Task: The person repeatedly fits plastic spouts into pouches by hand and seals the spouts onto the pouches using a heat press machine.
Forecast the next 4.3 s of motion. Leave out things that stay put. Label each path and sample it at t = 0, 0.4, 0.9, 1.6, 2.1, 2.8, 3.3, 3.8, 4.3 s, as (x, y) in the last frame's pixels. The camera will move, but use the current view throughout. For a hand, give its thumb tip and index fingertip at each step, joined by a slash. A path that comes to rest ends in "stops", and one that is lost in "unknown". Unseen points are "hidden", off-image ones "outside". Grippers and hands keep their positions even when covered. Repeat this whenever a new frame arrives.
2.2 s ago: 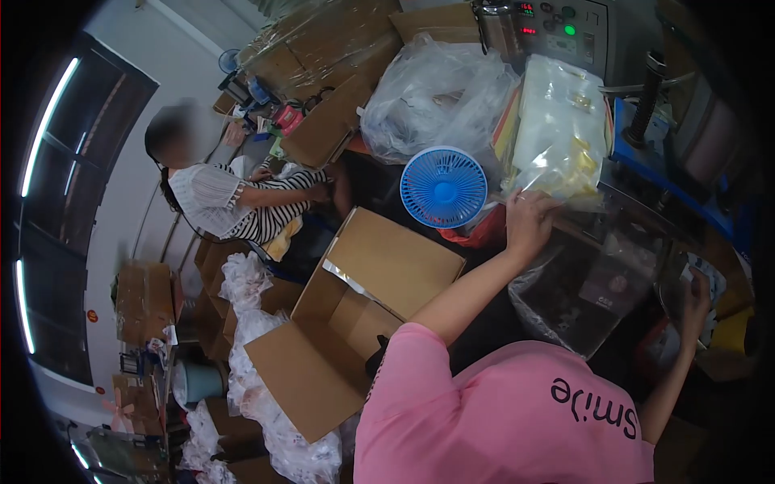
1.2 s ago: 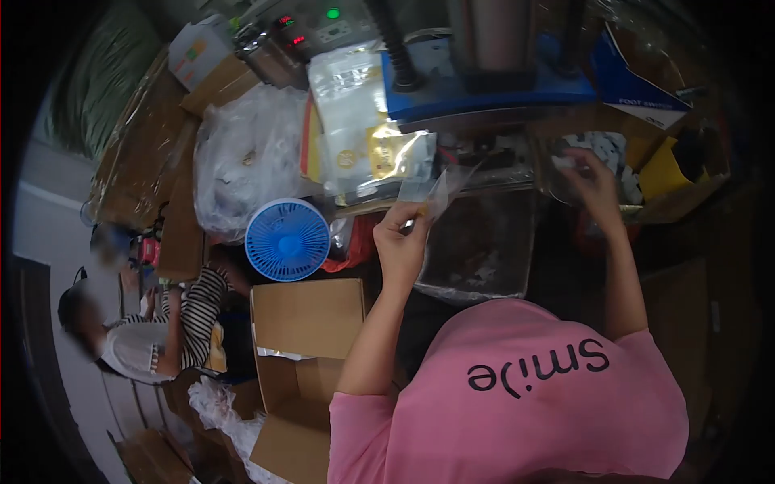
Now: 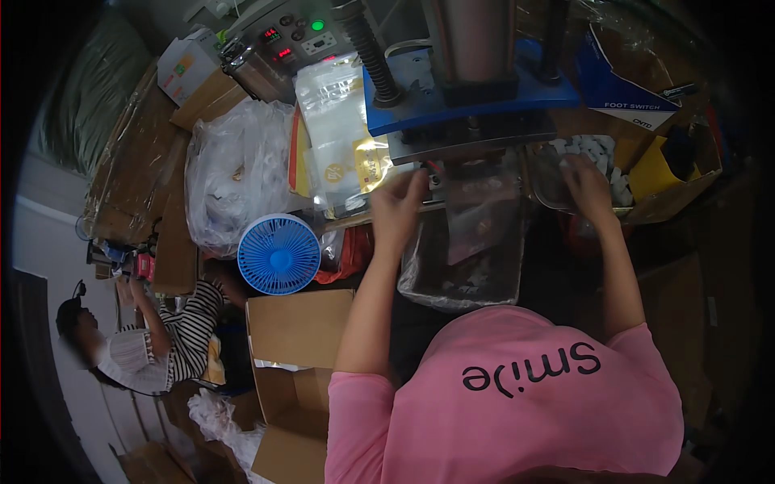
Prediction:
clear printed pouch: (349, 148) (385, 190) (483, 256) (485, 204) (485, 204) hidden hidden hidden hidden
clear printed pouch: hidden hidden (359, 141) (349, 137) (435, 222) (488, 223) (481, 215) hidden hidden
clear printed pouch: hidden hidden hidden hidden hidden (352, 133) (371, 175) (469, 257) (490, 221)
white plastic spout: hidden (558, 167) (485, 210) (481, 186) (478, 167) hidden hidden hidden hidden
white plastic spout: hidden hidden hidden hidden hidden hidden (572, 157) (485, 224) hidden
left hand: (430, 184)/(426, 183) (381, 221)/(379, 218) (463, 243)/(466, 244) (408, 185)/(381, 156) (435, 243)/(437, 237) (464, 186)/(470, 196) (394, 222)/(380, 202) (466, 254)/(465, 252) (466, 184)/(472, 194)
right hand: (567, 171)/(568, 160) (559, 172)/(557, 160) (492, 224)/(483, 206) (560, 171)/(559, 161) (516, 197)/(511, 183) (577, 156)/(580, 141) (568, 155)/(570, 147) (492, 230)/(486, 214) (584, 176)/(588, 164)

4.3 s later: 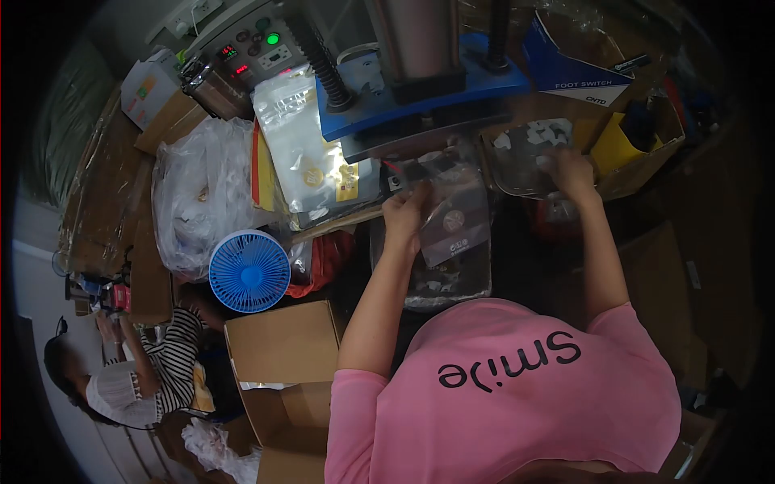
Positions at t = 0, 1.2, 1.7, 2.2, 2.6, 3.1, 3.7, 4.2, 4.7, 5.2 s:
clear printed pouch: (310, 151) (447, 219) (360, 261) (360, 261) hidden hidden hidden hidden hidden hidden
clear printed pouch: hidden (308, 145) (298, 152) (375, 217) (448, 254) (452, 215) (447, 206) hidden hidden hidden
clear printed pouch: hidden hidden hidden hidden hidden (302, 146) (325, 177) (310, 166) (302, 165) (298, 161)
white plastic spout: (544, 162) (432, 171) hidden hidden hidden hidden hidden hidden hidden hidden
white plastic spout: hidden hidden hidden (501, 152) (447, 212) hidden hidden hidden hidden hidden
left hand: (425, 180)/(433, 190) (434, 214)/(435, 226) (372, 174)/(362, 170) (370, 228)/(370, 224) (433, 247)/(433, 244) (423, 182)/(431, 191) (345, 225)/(343, 204) (341, 216)/(321, 195) (347, 208)/(336, 194) (353, 210)/(337, 195)
right hand: (544, 160)/(547, 149) (480, 167)/(478, 151) (504, 147)/(499, 133) (504, 155)/(498, 142) (453, 215)/(444, 199) (542, 146)/(546, 129) (527, 167)/(526, 154) (530, 158)/(529, 154) (515, 159)/(509, 154) (511, 160)/(506, 148)

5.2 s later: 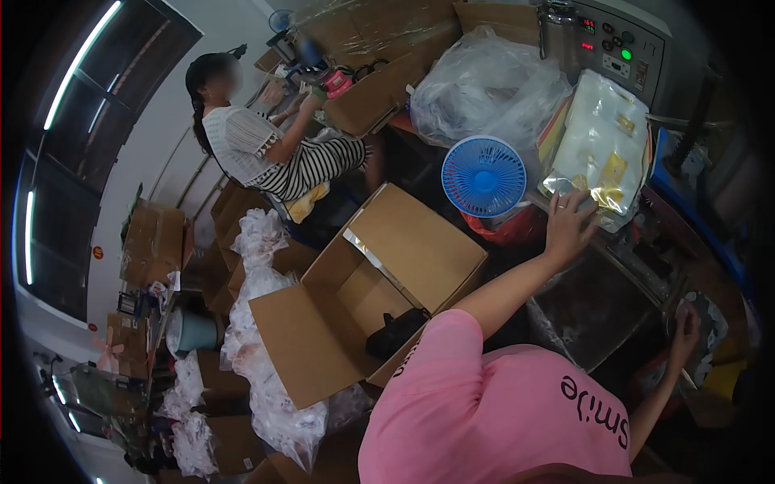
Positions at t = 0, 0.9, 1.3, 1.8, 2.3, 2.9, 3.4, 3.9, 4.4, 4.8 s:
clear printed pouch: (597, 157) (601, 164) (587, 199) (629, 316) (618, 316) (636, 301) (636, 286) hidden hidden hidden
clear printed pouch: hidden hidden hidden hidden hidden (614, 151) (604, 152) (621, 263) (618, 306) (635, 303)
white plastic spout: hidden hidden (681, 306) (651, 323) (647, 302) hidden hidden hidden hidden hidden
white plastic spout: hidden hidden hidden hidden hidden hidden hidden (682, 312) (644, 280) hidden
left hand: (593, 226)/(594, 206) (595, 226)/(597, 209) (594, 221)/(591, 215) (615, 309)/(614, 304) (611, 318)/(607, 319) (646, 272)/(640, 279) (596, 224)/(600, 192) (602, 269)/(607, 265) (619, 297)/(613, 305) (645, 264)/(641, 274)
right hand: (682, 313)/(686, 302) (681, 312)/(685, 306) (681, 311)/(685, 305) (654, 329)/(658, 315) (642, 316)/(652, 294) (695, 326)/(705, 319) (691, 322)/(701, 313) (684, 320)/(687, 310) (657, 311)/(669, 292) (694, 304)/(698, 298)

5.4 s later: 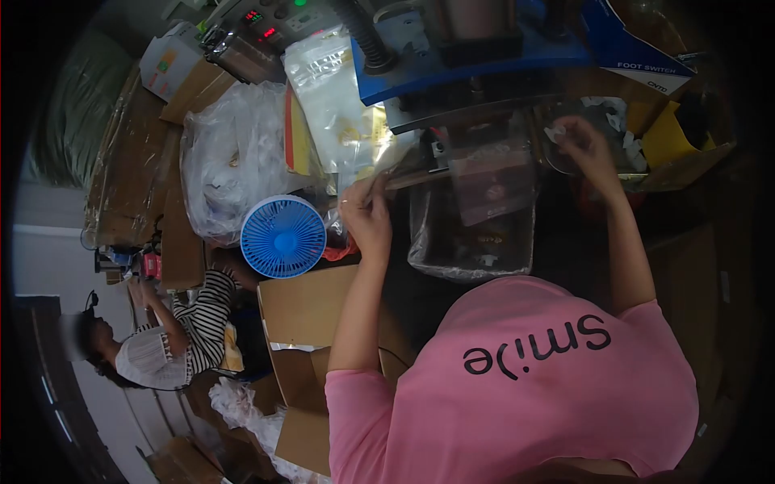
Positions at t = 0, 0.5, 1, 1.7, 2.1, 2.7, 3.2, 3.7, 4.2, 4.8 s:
clear printed pouch: (369, 151) (489, 230) (499, 192) (491, 184) hidden hidden hidden hidden hidden hidden
clear printed pouch: hidden hidden (353, 114) (365, 129) (477, 197) (496, 200) (491, 183) (491, 183) hidden hidden
clear printed pouch: hidden hidden hidden hidden hidden hidden (341, 110) (406, 172) (484, 195) (498, 167)
clear printed pouch: hidden hidden hidden hidden hidden hidden hidden hidden (345, 108) (322, 121)
white plastic spout: (555, 133) (489, 185) (484, 161) (477, 129) hidden hidden hidden hidden hidden hidden
white plastic spout: hidden hidden hidden hidden (570, 141) (499, 159) hidden hidden hidden hidden
white plastic spout: hidden hidden hidden hidden hidden hidden hidden (550, 135) (483, 150) hidden
left hand: (380, 187)/(381, 181) (477, 220)/(478, 223) (471, 151)/(477, 158) (370, 168)/(373, 159) (460, 205)/(459, 206) (485, 203)/(486, 208) (439, 146)/(439, 142) (402, 199)/(402, 193) (477, 192)/(478, 200) (399, 131)/(390, 131)
right hand: (561, 141)/(556, 127) (502, 191)/(489, 174) (601, 117)/(614, 98) (583, 140)/(583, 122) (566, 149)/(565, 132) (510, 173)/(504, 151) (555, 131)/(554, 126) (554, 138)/(550, 127) (514, 165)/(509, 139) (564, 143)/(557, 131)

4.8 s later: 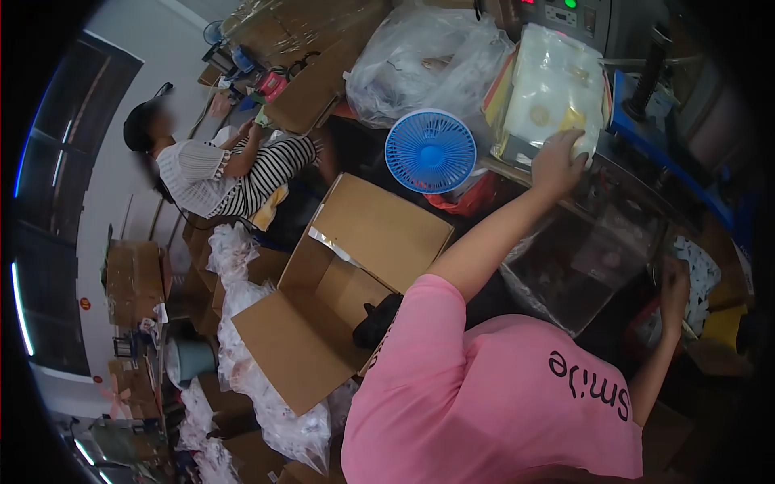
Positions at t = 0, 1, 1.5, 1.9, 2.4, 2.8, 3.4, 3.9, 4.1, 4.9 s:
clear printed pouch: (552, 103) (599, 283) (617, 251) (616, 255) (614, 251) hidden hidden hidden hidden hidden
clear printed pouch: hidden hidden hidden (565, 111) (582, 186) (604, 281) (615, 256) (618, 248) (618, 248) hidden
clear printed pouch: hidden hidden hidden hidden hidden hidden (565, 106) (557, 162) (587, 224) (612, 253)
white plastic spout: hidden (625, 260) (633, 213) hidden hidden hidden hidden hidden hidden hidden
white plastic spout: hidden hidden hidden hidden (675, 260) (623, 265) (631, 242) (636, 225) (638, 218) hidden
white plastic spout: hidden hidden hidden hidden hidden hidden hidden (679, 270) (661, 257) hidden
left hand: (588, 160)/(577, 153) (583, 273)/(582, 269) (611, 242)/(605, 250) (618, 216)/(613, 220) (557, 197)/(555, 198) (582, 272)/(579, 271) (613, 214)/(608, 213) (540, 181)/(542, 179) (575, 238)/(571, 234) (617, 224)/(613, 233)
right hand: (668, 268)/(669, 256) (628, 268)/(634, 256) (668, 262)/(679, 249) (672, 282)/(680, 271) (675, 263)/(676, 261) (628, 265)/(632, 254) (671, 283)/(675, 278) (678, 271)/(682, 259) (661, 263)/(666, 251) (689, 282)/(696, 279)

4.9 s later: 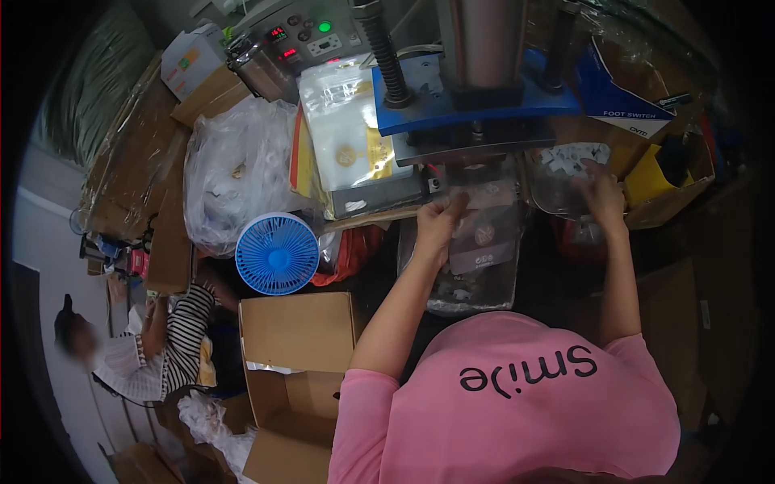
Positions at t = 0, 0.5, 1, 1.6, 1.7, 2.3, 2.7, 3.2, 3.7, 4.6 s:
clear printed pouch: (348, 136) (366, 173) (487, 254) (491, 217) (491, 217) (491, 217) hidden hidden hidden hidden
clear printed pouch: hidden hidden hidden (350, 134) (349, 137) (463, 231) (491, 220) (495, 214) (495, 214) hidden
clear printed pouch: hidden hidden hidden hidden hidden hidden (355, 131) (350, 133) (443, 222) (484, 214)
white plastic spout: hidden (573, 175) (491, 219) (487, 205) (486, 202) (482, 188) hidden hidden hidden hidden
white plastic spout: hidden hidden hidden hidden (548, 183) (504, 212) (477, 168) (478, 171) (480, 173) hidden
white plastic spout: hidden hidden hidden hidden hidden hidden hidden (550, 170) (506, 200) hidden
left hand: (466, 197)/(470, 205) (376, 221)/(371, 208) (464, 252)/(464, 251) (443, 185)/(441, 183) (397, 167)/(373, 140) (453, 249)/(450, 246) (469, 206)/(471, 213) (394, 171)/(374, 148) (437, 236)/(431, 234) (419, 183)/(397, 162)
right hand: (579, 180)/(585, 171) (570, 180)/(568, 171) (492, 230)/(486, 215) (549, 193)/(548, 177) (552, 193)/(549, 178) (507, 214)/(507, 197) (538, 175)/(540, 160) (552, 177)/(554, 171) (511, 205)/(511, 189) (539, 173)/(540, 165)

